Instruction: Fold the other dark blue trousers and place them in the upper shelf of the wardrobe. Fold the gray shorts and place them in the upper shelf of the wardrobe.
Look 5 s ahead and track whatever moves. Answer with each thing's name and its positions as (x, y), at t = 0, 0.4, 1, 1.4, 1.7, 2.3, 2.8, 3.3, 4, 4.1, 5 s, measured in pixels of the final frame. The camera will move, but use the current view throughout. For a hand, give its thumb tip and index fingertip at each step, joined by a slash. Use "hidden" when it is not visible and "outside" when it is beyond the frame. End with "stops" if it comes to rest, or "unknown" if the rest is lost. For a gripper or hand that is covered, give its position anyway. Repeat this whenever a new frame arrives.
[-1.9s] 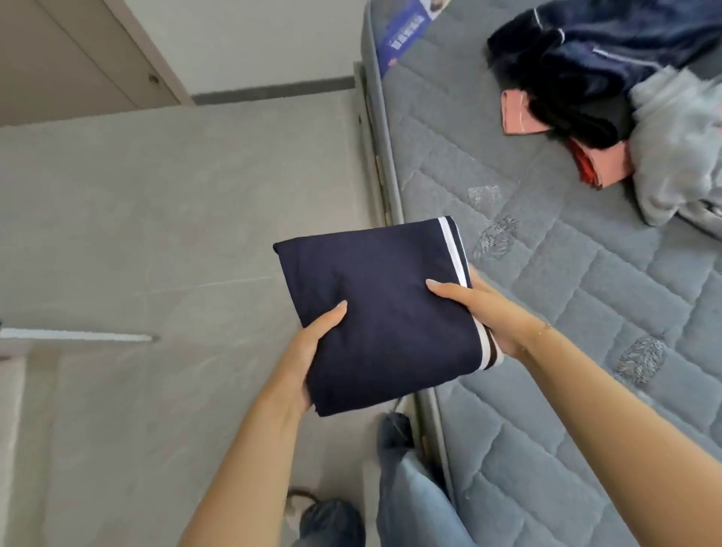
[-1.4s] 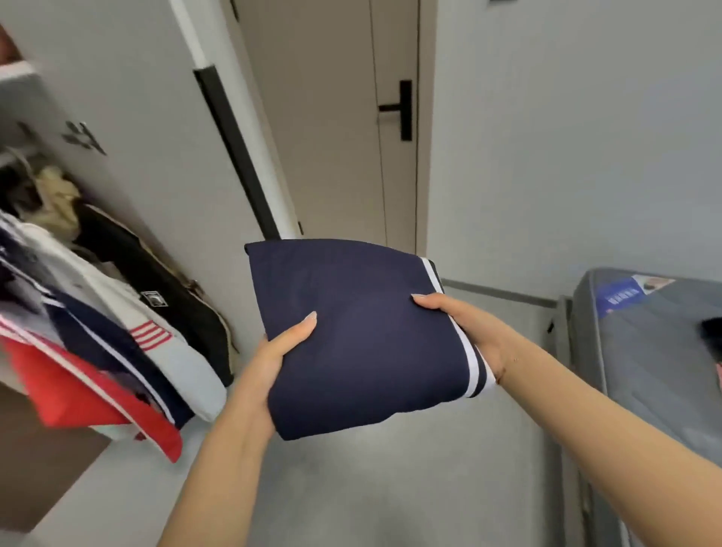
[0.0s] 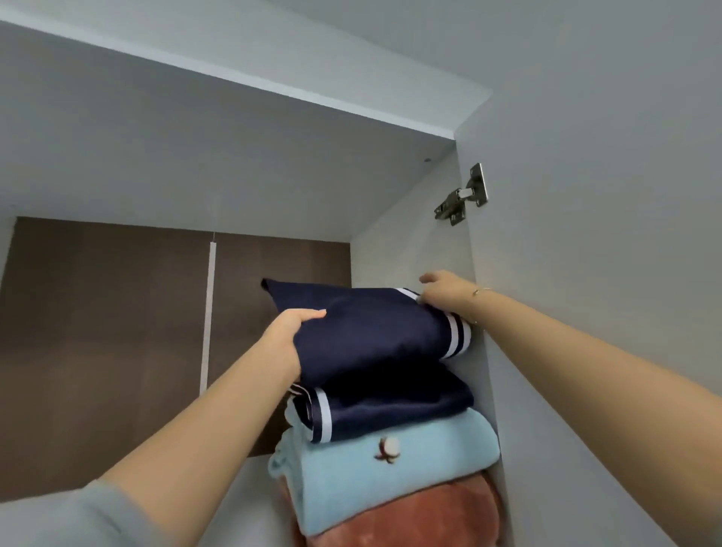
dark blue trousers with white striped cuffs: (367, 327) (366, 364) (382, 372) (380, 376) (380, 376) hidden hidden hidden hidden hidden hidden
left hand: (334, 319)/(335, 326) (339, 326)/(307, 288) (363, 356)/(352, 363) outside unknown
right hand: (419, 299)/(419, 285) (382, 353)/(388, 357) (426, 370)/(411, 357) outside unknown

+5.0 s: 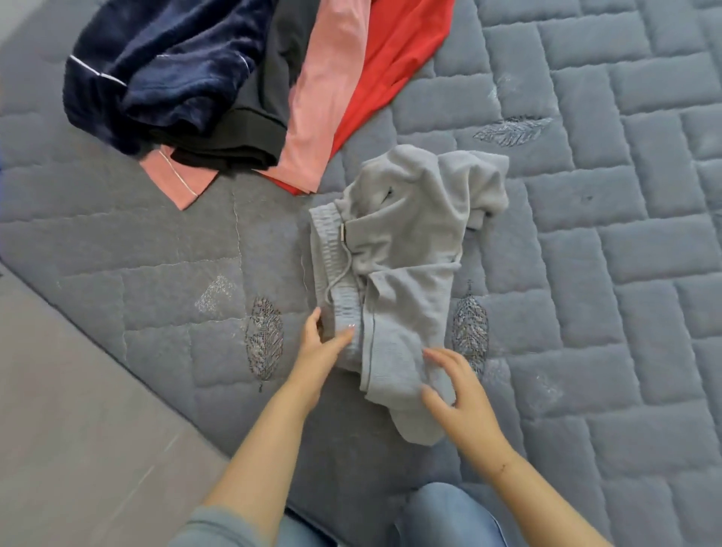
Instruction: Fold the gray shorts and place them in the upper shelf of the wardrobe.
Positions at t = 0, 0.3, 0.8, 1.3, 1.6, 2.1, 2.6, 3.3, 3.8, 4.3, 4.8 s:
gray shorts: (404, 271) (400, 266) (402, 285) (409, 267) (409, 319) (403, 328) (415, 339) (426, 404) (417, 414) (382, 386) (390, 367)
left hand: (351, 327)/(320, 307) (341, 327)/(337, 319) (346, 374)/(316, 366) (317, 305)/(301, 288) (296, 399)/(281, 399) (330, 445)/(317, 444) (315, 459)/(299, 458) (294, 525)/(297, 532) (323, 449)/(302, 427) (267, 299)/(246, 289) (258, 303)/(251, 299)
right hand: (420, 386)/(416, 351) (371, 360)/(380, 330) (500, 341)/(490, 335) (546, 300)/(536, 278) (535, 365)/(534, 349) (472, 394)/(494, 385) (550, 471)/(540, 459) (570, 537)/(567, 533) (504, 469)/(503, 441) (393, 301)/(391, 290) (399, 226)/(380, 194)

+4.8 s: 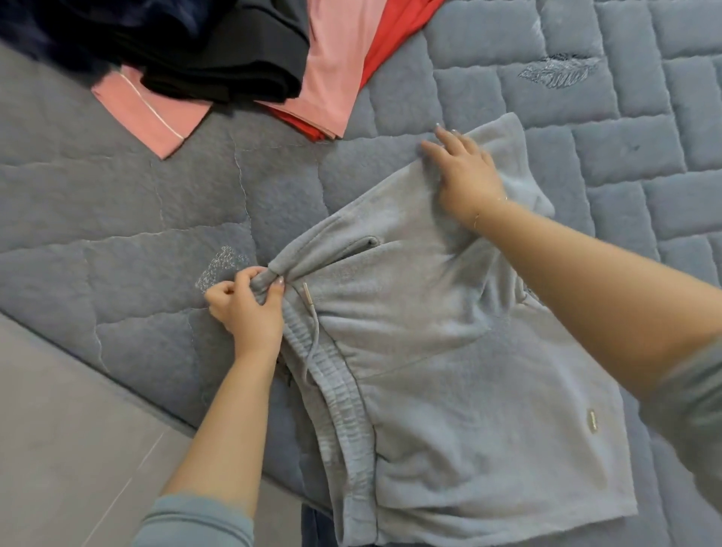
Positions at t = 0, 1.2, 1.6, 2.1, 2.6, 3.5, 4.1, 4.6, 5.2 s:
gray shorts: (446, 344) (495, 423) (531, 464) (510, 454) (547, 490) (570, 480) (555, 465) (557, 458) (582, 496)
left hand: (277, 279)/(265, 275) (386, 485)/(352, 502) outside/(373, 525) (387, 541)/(382, 536) (414, 524)/(401, 506) (428, 513)/(405, 492) (418, 503)/(407, 504) (604, 419)/(587, 374) (644, 479)/(643, 466)
right hand: (451, 178)/(424, 140) (601, 428)/(589, 418) (663, 522)/(671, 517) (630, 513)/(625, 507) (665, 545)/outside outside outside outside/(618, 531) (655, 535)/(640, 521)

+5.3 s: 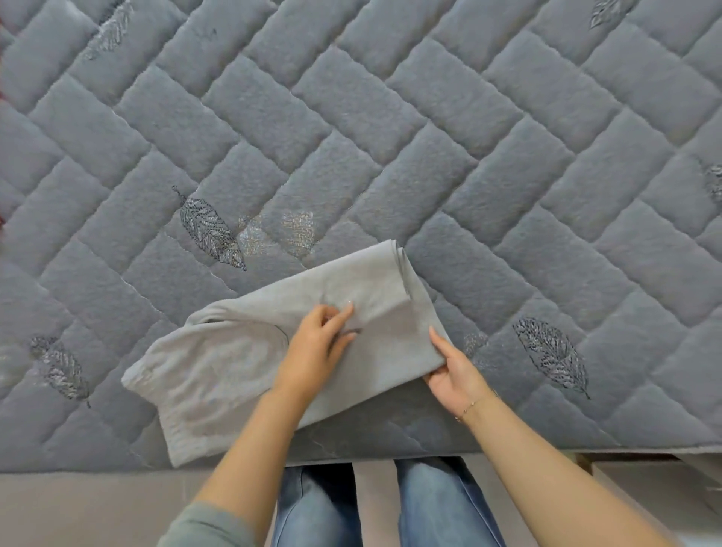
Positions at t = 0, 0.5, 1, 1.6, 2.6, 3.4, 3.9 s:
gray shorts: (299, 344) (328, 350) (193, 395) (194, 390) (208, 410) hidden hidden
left hand: (351, 335)/(353, 309) (398, 264)/(391, 247) (178, 347)/(194, 335) (150, 397)/(137, 356) (188, 426)/(210, 425) unknown
right hand: (425, 327)/(414, 324) (417, 337)/(413, 325) (225, 459)/(214, 414) (203, 448)/(188, 424) (181, 390)/(193, 353) unknown

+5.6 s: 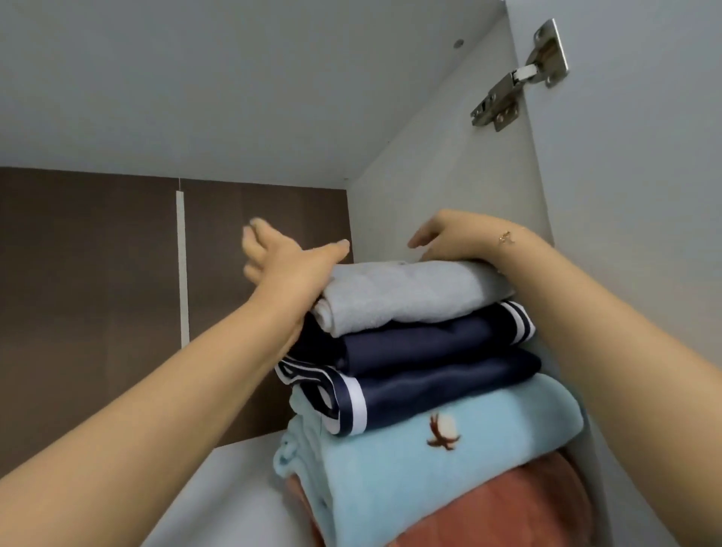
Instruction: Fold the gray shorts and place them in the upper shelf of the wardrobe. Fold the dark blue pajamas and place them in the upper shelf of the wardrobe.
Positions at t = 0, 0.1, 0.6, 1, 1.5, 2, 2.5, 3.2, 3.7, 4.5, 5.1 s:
gray shorts: (406, 293) (409, 295) (390, 308) (351, 372) hidden hidden hidden hidden hidden hidden hidden
left hand: (347, 246)/(282, 228) (370, 227)/(361, 197) unknown
right hand: (419, 265)/(407, 256) (411, 265)/(405, 267) (433, 280)/(438, 298) unknown

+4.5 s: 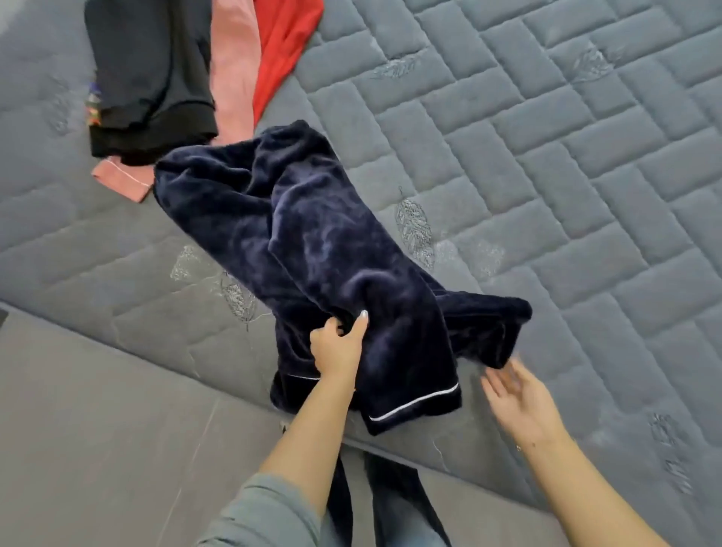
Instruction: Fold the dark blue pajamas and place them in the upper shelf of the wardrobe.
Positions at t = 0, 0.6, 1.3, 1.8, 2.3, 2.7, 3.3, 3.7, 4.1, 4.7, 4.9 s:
dark blue velvet pajama top: (333, 271) (391, 252) (362, 246) (447, 273) (447, 282) (431, 302) (452, 272) outside (494, 250) (475, 268) (470, 291)
left hand: (365, 310)/(346, 321) (451, 61)/(464, 74) (334, 295)/(307, 298) (484, 375)/(462, 367) (394, 341)/(391, 341) (270, 413)/(281, 383) (326, 246)/(352, 263) unknown
right hand: (506, 356)/(496, 345) (518, 248)/(492, 236) (445, 318)/(447, 333) (593, 332)/(635, 334) (483, 406)/(483, 378) (492, 446)/(479, 443) (569, 336)/(553, 324) outside (632, 376)/(629, 355) (575, 400)/(578, 417) (567, 449)/(573, 467)

